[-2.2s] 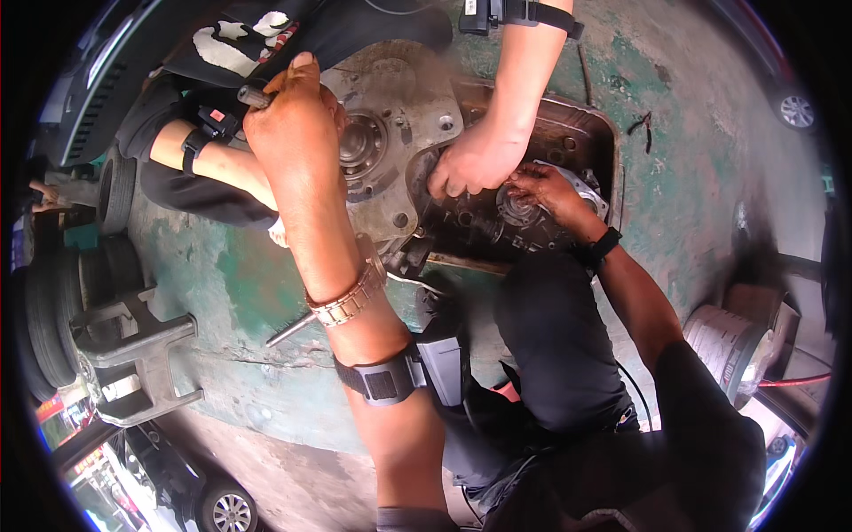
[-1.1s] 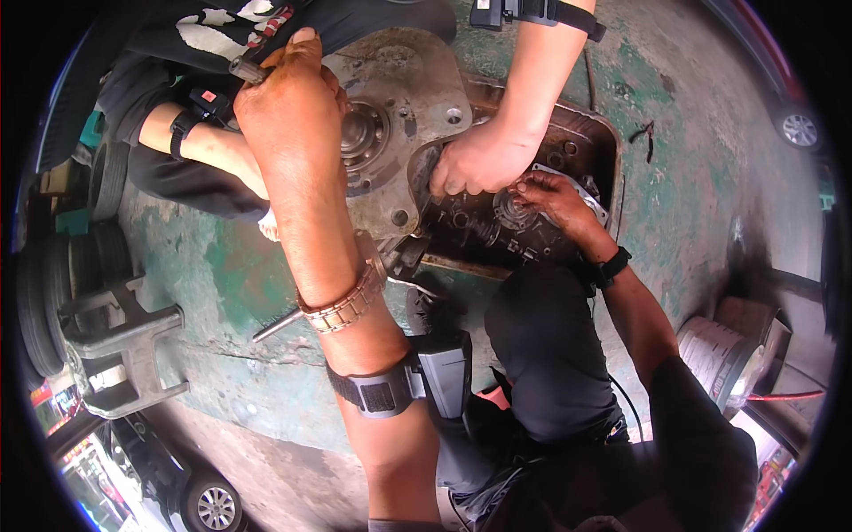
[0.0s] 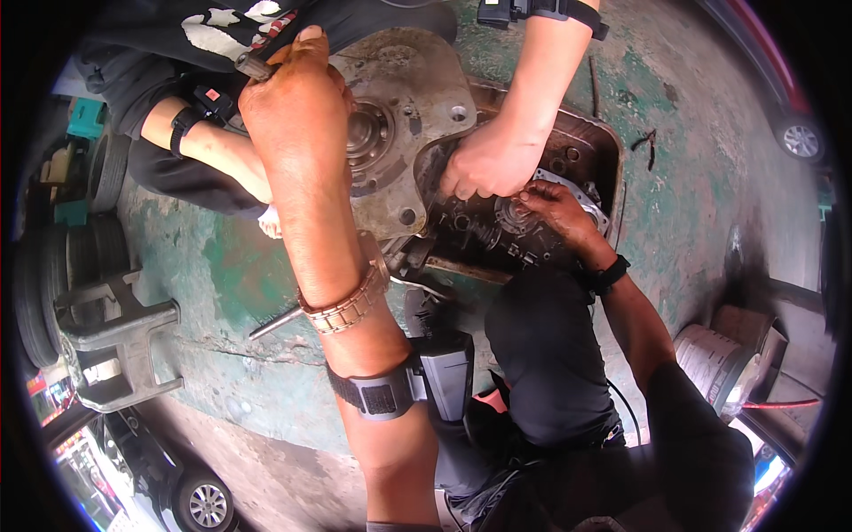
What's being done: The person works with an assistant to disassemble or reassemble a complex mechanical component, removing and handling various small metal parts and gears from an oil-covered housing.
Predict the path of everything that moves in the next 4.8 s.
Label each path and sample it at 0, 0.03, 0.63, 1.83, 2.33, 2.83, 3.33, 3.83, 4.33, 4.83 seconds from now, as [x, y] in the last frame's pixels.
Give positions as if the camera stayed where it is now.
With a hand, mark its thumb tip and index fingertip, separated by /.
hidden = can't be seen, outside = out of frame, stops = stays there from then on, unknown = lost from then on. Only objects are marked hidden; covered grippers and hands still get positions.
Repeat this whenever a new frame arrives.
metal gearbox housing with shaft: [389, 144] [388, 143] [392, 145] [411, 136] [398, 137] [399, 143] [401, 146] [412, 132] [425, 128] [432, 127]
left hand: [317, 33]/[323, 59] [316, 34]/[322, 59] [332, 53]/[338, 59] [315, 40]/[325, 85] [304, 49]/[312, 91] [295, 48]/[308, 77] [303, 47]/[293, 96] [290, 44]/[293, 94] [287, 30]/[301, 84] [300, 24]/[314, 81]
right hand: [522, 196]/[516, 194] [523, 196]/[517, 195] [522, 193]/[514, 193] [522, 190]/[518, 187] [525, 198]/[520, 198] [518, 203]/[515, 202] [486, 220]/[485, 213] [447, 219]/[448, 219] [430, 224]/[436, 224] [435, 218]/[436, 213]

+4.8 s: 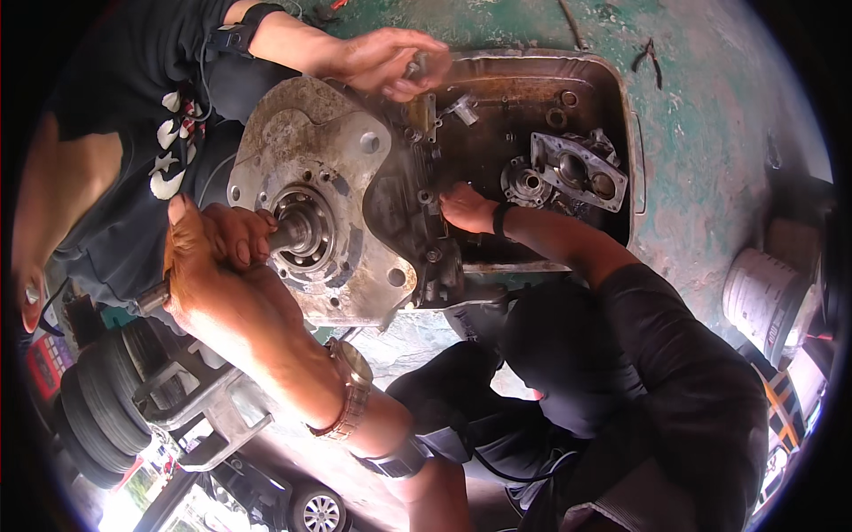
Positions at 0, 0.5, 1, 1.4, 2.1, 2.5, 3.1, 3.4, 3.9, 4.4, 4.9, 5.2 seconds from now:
metal gearbox housing with shaft: [349, 206] [346, 201] [348, 208] [336, 220] [349, 216] [357, 207] [357, 208] [354, 213] [353, 213] [352, 218] [336, 217] [335, 243]
small hex-head bolt: hidden [506, 160] [521, 134] [511, 148] [511, 145] [479, 191] hidden hidden hidden hidden hidden hidden
left hand: [169, 199]/[212, 245] [182, 191]/[215, 235] [195, 194]/[228, 224] [202, 178]/[232, 210] [184, 192]/[211, 235] [172, 203]/[206, 242] [163, 214]/[188, 260] [161, 221]/[180, 266] [164, 232]/[181, 270] [163, 245]/[182, 272] [165, 218]/[192, 264] [174, 203]/[200, 246]
right hand: [451, 209]/[451, 203] [504, 169]/[503, 155] [521, 150]/[519, 123] [512, 162]/[506, 126] [511, 159]/[506, 142] [483, 200]/[476, 189] [495, 228]/[493, 227] [514, 227]/[510, 225] [560, 206]/[556, 195] [552, 207]/[549, 202] [497, 214]/[498, 214] [511, 203]/[514, 203]

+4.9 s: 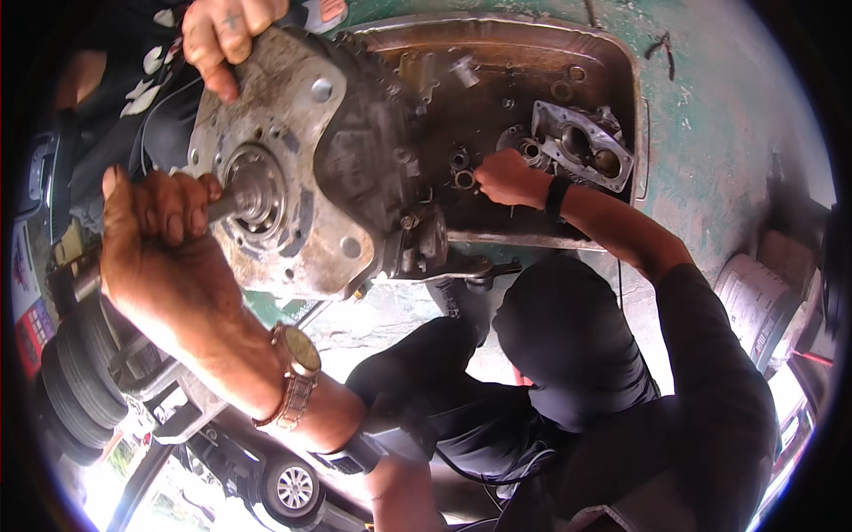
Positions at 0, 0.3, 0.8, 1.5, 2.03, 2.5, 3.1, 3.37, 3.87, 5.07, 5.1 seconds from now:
metal gearbox housing with shaft: [306, 170] [302, 201] [296, 216] [297, 198] [291, 184] [280, 192] [283, 186] [281, 190] [286, 191] [278, 199] [279, 199]
small hex-head bolt: hidden hidden hidden [507, 163] [497, 161] [451, 136] [409, 159] stops
left hand: [112, 176]/[137, 228] [121, 157]/[146, 206] [129, 160]/[148, 198] [128, 151]/[151, 190] [130, 156]/[165, 185] [133, 154]/[164, 181] [139, 152]/[170, 158] [136, 150]/[169, 165] [139, 149]/[166, 156] [131, 146]/[166, 168] [131, 145]/[166, 167]
right hand: [488, 183]/[489, 183] [503, 173]/[507, 174] [502, 172]/[506, 173] [510, 174]/[501, 155] [501, 173]/[497, 154] [457, 150]/[452, 127] [415, 168]/[412, 146] [416, 171]/[413, 145] [427, 173]/[416, 140] [419, 173]/[408, 150] [420, 173]/[408, 149]

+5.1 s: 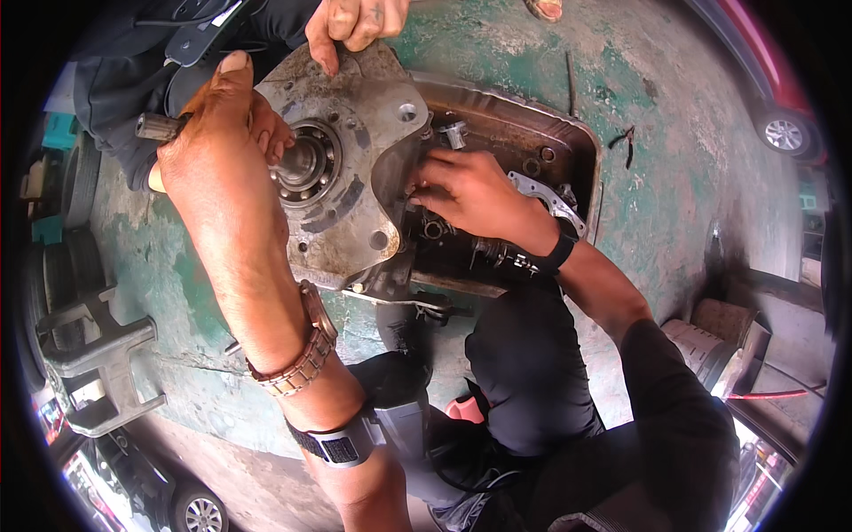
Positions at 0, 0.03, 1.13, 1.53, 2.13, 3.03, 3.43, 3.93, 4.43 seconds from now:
metal gearbox housing with shaft: [343, 170] [344, 170] [346, 182] [352, 182] [332, 182] [307, 214] [296, 218] [364, 161] [371, 162]
small hex-head bolt: [411, 193] [411, 193] [414, 191] [416, 189] [411, 189] hidden hidden [428, 186] hidden
left hand: [235, 55]/[255, 94] [235, 54]/[256, 94] [249, 50]/[265, 62] [246, 51]/[266, 69] [251, 75]/[248, 101] [391, 8]/[369, 37] [358, 29]/[360, 54] [297, 37]/[323, 85] [279, 37]/[291, 74]
right hand: [420, 204]/[416, 182] [420, 204]/[416, 181] [420, 204]/[419, 182] [421, 204]/[423, 181] [420, 204]/[420, 185] [471, 182]/[456, 146] [466, 187]/[459, 162] [435, 200]/[443, 187] [441, 202]/[436, 190]

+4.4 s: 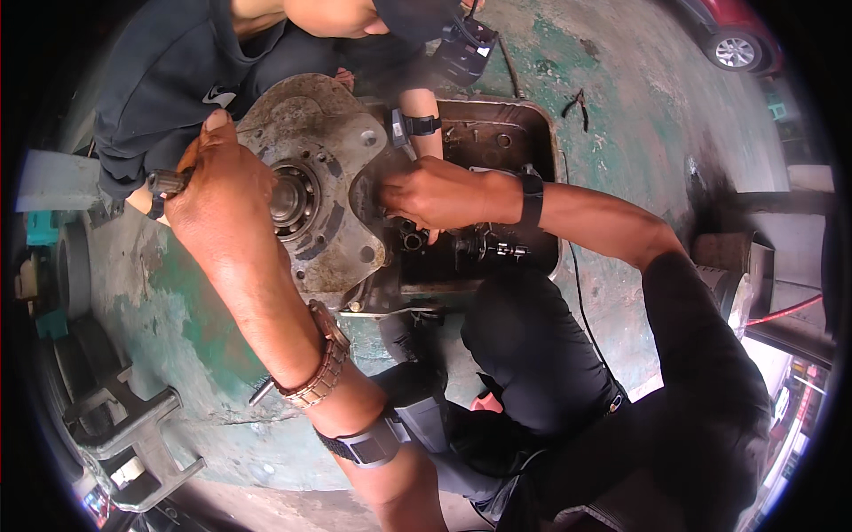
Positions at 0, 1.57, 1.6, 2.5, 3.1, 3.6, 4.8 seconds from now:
left hand: [220, 113]/[238, 142] [200, 127]/[227, 150] [200, 126]/[226, 148] [202, 128]/[218, 156] [206, 127]/[226, 153] [201, 133]/[224, 154] [197, 132]/[217, 163]

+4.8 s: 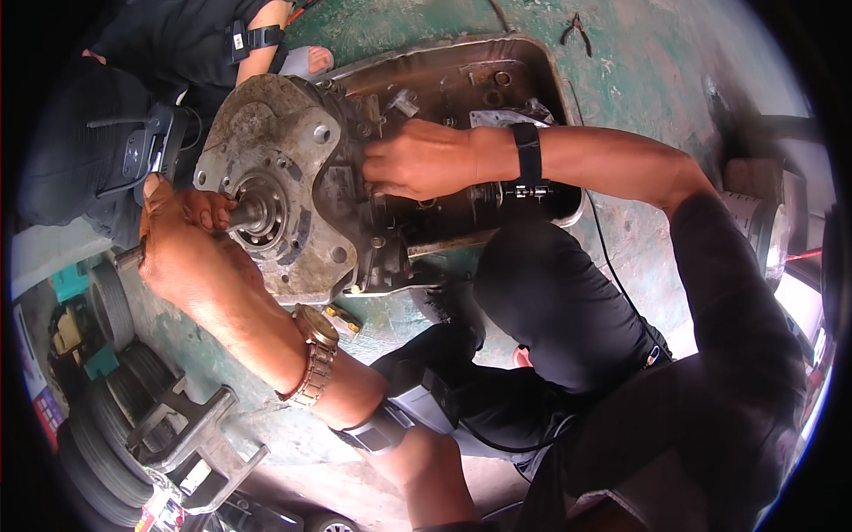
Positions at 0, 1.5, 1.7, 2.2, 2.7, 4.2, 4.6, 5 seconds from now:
left hand: [156, 179]/[180, 199] [151, 189]/[173, 211] [147, 192]/[173, 213] [145, 199]/[172, 230] [146, 200]/[171, 229] [149, 200]/[179, 233] [151, 193]/[184, 218] [150, 195]/[182, 224]
right hand: [389, 186]/[387, 180] [373, 195]/[368, 180] [374, 195]/[369, 178] [380, 189]/[380, 172] [357, 141]/[347, 129] [326, 95]/[312, 93] [334, 87]/[325, 83] [333, 93]/[324, 89]

